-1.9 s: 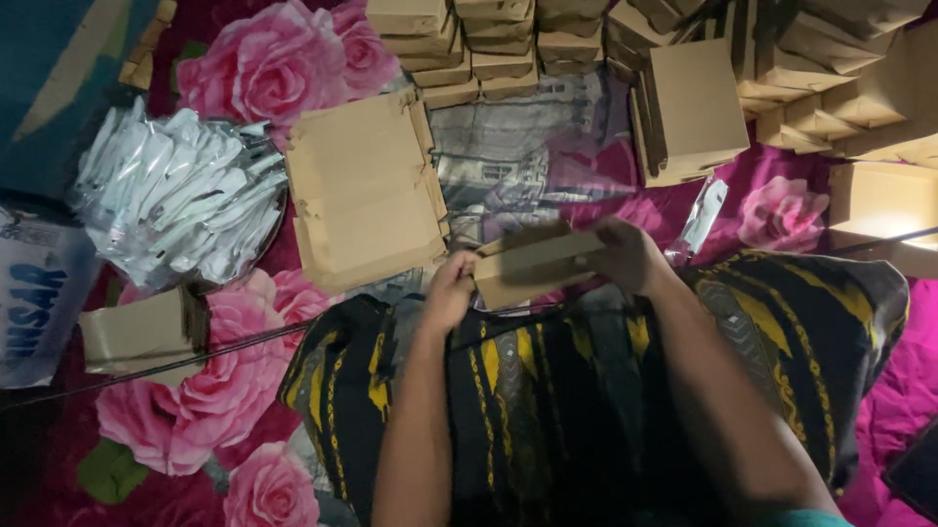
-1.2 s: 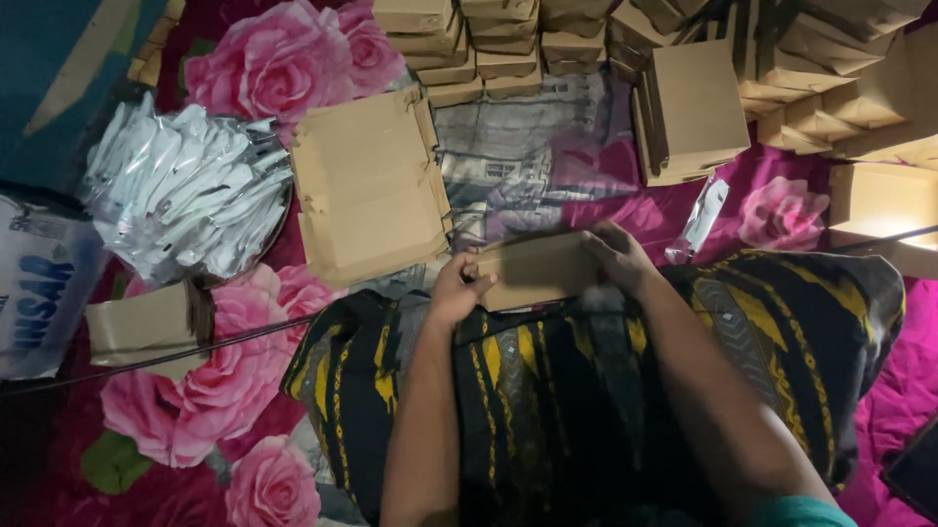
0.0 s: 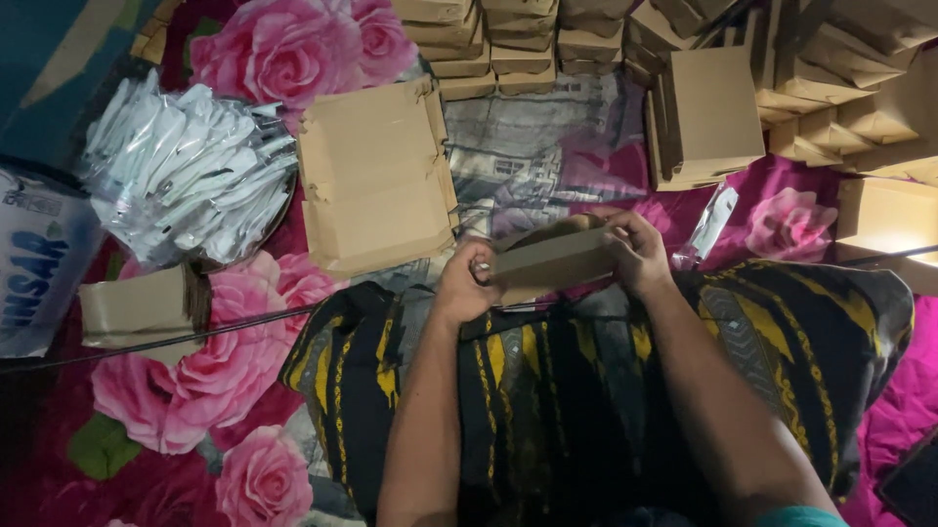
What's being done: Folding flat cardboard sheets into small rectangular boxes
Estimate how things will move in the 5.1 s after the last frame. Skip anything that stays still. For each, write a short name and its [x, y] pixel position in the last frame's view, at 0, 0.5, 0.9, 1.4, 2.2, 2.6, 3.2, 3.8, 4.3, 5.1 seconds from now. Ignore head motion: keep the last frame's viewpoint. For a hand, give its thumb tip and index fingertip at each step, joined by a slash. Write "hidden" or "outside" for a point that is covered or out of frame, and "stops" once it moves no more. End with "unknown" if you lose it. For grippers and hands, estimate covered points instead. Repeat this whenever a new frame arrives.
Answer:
folded brown cardboard box: [551, 259] [553, 260] [554, 252] [555, 255] [538, 286] [539, 289] [537, 292] [559, 249] [587, 247] [548, 257]
left hand: [508, 278]/[497, 257] [509, 282]/[503, 247] [501, 279]/[498, 242] [508, 286]/[501, 250] [552, 269]/[552, 249] [561, 272]/[565, 260] [546, 274]/[559, 246] [547, 274]/[517, 217] [567, 271]/[539, 219] [473, 224]/[478, 191]
right hand: [608, 236]/[608, 227] [615, 231]/[613, 222] [616, 226]/[617, 209] [602, 241]/[611, 215] [552, 319]/[560, 273] [553, 323]/[558, 278] [555, 313]/[559, 271] [643, 207]/[636, 197] [639, 201]/[612, 205] [579, 229]/[604, 200]

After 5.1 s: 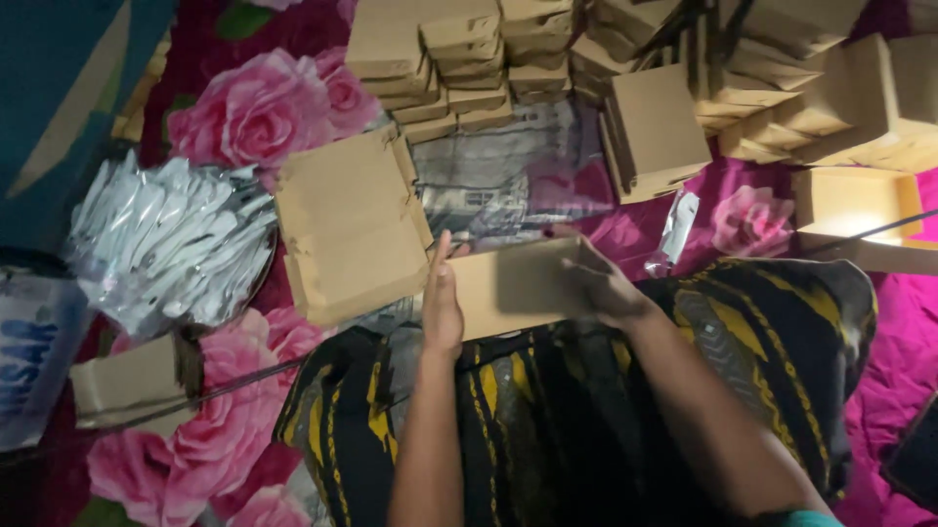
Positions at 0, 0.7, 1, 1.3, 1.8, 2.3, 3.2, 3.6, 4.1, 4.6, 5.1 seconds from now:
folded brown cardboard box: [519, 287] [667, 110] [672, 107] stops
brown die-cut cardboard sheet: [352, 227] [352, 227] [352, 227] [352, 227] [353, 232] [343, 216] [491, 252] [500, 223] [507, 215] stops
left hand: [442, 265]/[445, 232] [468, 283]/[450, 264] [457, 289]/[433, 269] [453, 298]/[435, 275] [427, 294]/[413, 261] [339, 236]/[340, 229] [524, 330]/[519, 308] [521, 271]/[515, 281] [514, 290]/[506, 282] [482, 298]/[473, 293] [509, 294]/[506, 287]
right hand: [542, 258]/[566, 225] [705, 129]/[717, 147] [658, 160]/[754, 126] [637, 174]/[690, 126] [576, 269]/[566, 248] [549, 333]/[547, 298] [552, 323]/[562, 300] [558, 272]/[558, 250] [532, 265]/[534, 263] [580, 278]/[584, 237] [564, 258]/[546, 233]

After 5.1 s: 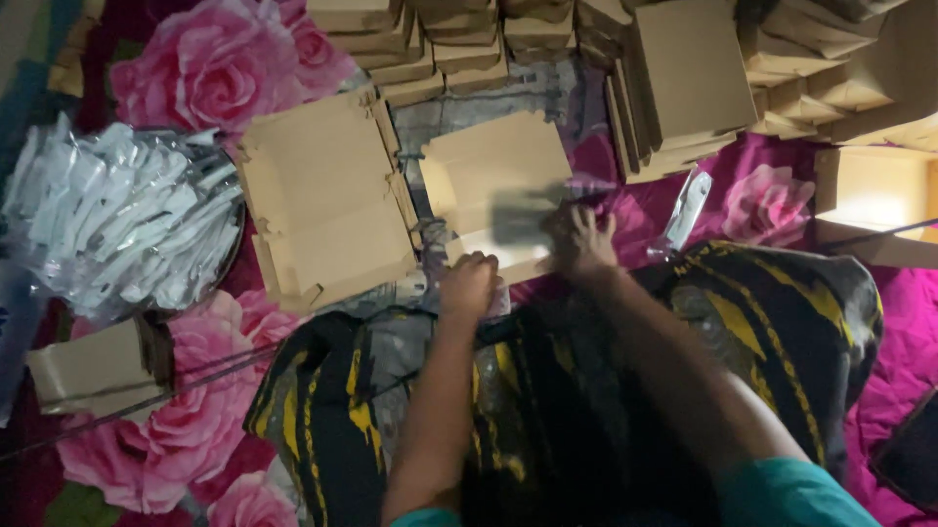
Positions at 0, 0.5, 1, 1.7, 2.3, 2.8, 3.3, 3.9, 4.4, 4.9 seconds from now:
brown die-cut cardboard sheet: [500, 198] [496, 197] [514, 210] [508, 205] [500, 219] [506, 209] [526, 222] [523, 206] [526, 215] [529, 218]
left hand: [497, 280]/[494, 271] [483, 288]/[483, 279] [473, 225]/[463, 212] [489, 242]/[471, 204] [503, 206]/[512, 190] [412, 143]/[420, 109] [513, 284]/[521, 258] [495, 240]/[508, 214] [495, 245]/[472, 232] [489, 256]/[480, 235]
right hand: [558, 243]/[540, 215] [550, 260]/[548, 237] [548, 203]/[544, 190] [557, 243]/[551, 218] [564, 181]/[570, 163] [558, 216]/[565, 210] [586, 227]/[588, 218] [544, 250]/[534, 202] [532, 234]/[542, 224] [569, 230]/[578, 219]

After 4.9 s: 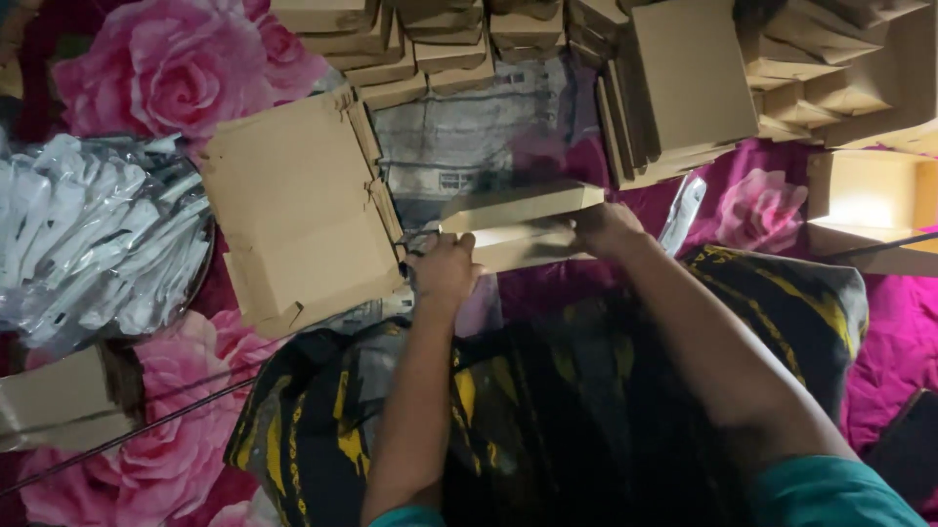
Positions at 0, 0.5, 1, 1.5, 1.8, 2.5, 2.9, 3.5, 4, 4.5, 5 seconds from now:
brown die-cut cardboard sheet: [520, 228] [519, 225] [513, 238] [506, 238] [516, 242] [512, 202] [505, 206] [535, 227] [533, 221] [529, 218] [512, 224]
left hand: [479, 268]/[469, 247] [502, 276]/[502, 267] [486, 245]/[480, 240] [516, 279]/[502, 238] [498, 295]/[499, 243] [473, 319]/[500, 262] [464, 296]/[469, 285] [477, 296]/[459, 275] [485, 283]/[469, 273] [504, 287]/[495, 288] [513, 290]/[521, 274]
right hand: [561, 238]/[569, 225] [554, 263]/[549, 228] [553, 247]/[528, 210] [527, 264]/[523, 228] [597, 278]/[573, 217] [560, 261]/[552, 252] [513, 280]/[527, 264] [517, 272]/[517, 271] [509, 285]/[526, 224] [555, 297]/[549, 263] [528, 277]/[539, 232]

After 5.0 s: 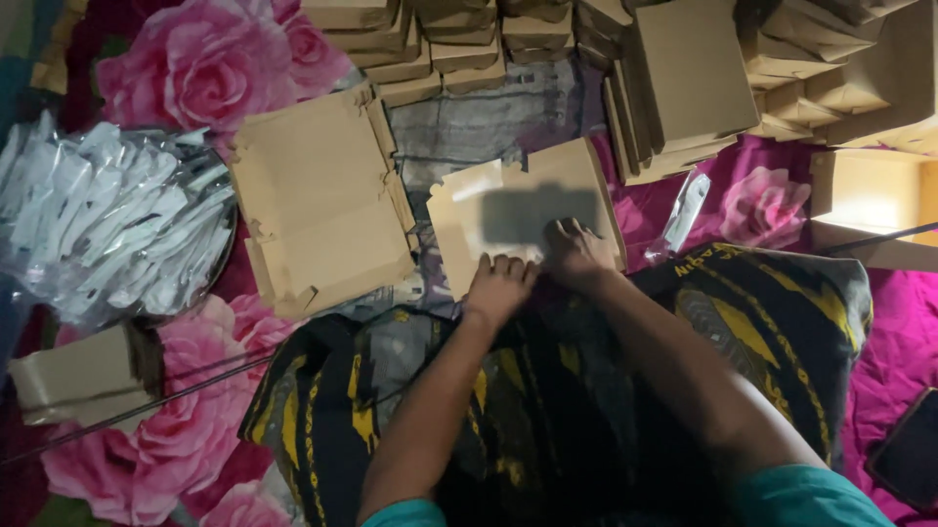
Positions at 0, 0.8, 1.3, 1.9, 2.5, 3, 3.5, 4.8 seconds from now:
brown die-cut cardboard sheet: [523, 215] [500, 220] [502, 224] [504, 221] [492, 225] [478, 301] [507, 342] [508, 375]
left hand: [523, 280]/[531, 265] [535, 283]/[513, 271] [542, 270]/[542, 252] [550, 268]/[549, 266] [549, 261]/[557, 258] [511, 342]/[518, 327] [511, 351]/[510, 318] [525, 365]/[524, 355]
right hand: [538, 267]/[549, 224] [560, 257]/[567, 240] [588, 258]/[595, 232] [593, 255]/[603, 233] [602, 228]/[588, 215] [543, 328]/[513, 295] [533, 324]/[523, 321] [548, 372]/[567, 341]

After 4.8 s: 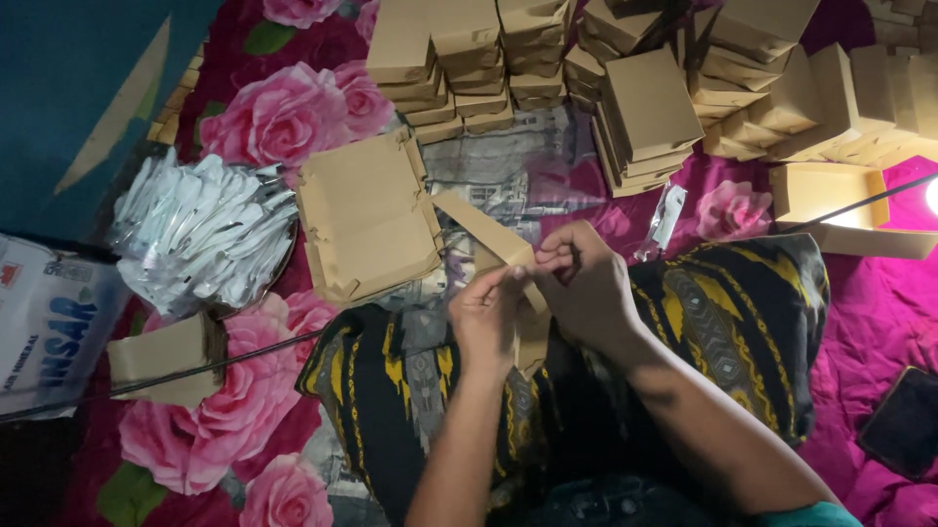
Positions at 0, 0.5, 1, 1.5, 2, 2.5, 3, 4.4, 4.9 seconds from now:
brown die-cut cardboard sheet: [511, 278] [509, 273] [524, 276] [526, 279] [523, 276] [509, 261] [467, 236] [425, 262] [427, 250]
left hand: [524, 275]/[523, 267] [529, 274]/[532, 277] [533, 280]/[532, 274] [532, 279]/[542, 260] [534, 282]/[544, 259] [545, 278]/[539, 290] [583, 323]/[579, 329] [526, 290]/[496, 251] [527, 292]/[508, 259]
right hand: [539, 271]/[550, 247] [544, 265]/[556, 248] [561, 261]/[550, 224] [558, 264]/[543, 229] [556, 257]/[540, 234] [562, 272]/[556, 242] [590, 207]/[580, 185] [535, 291]/[540, 286] [545, 293]/[549, 286]

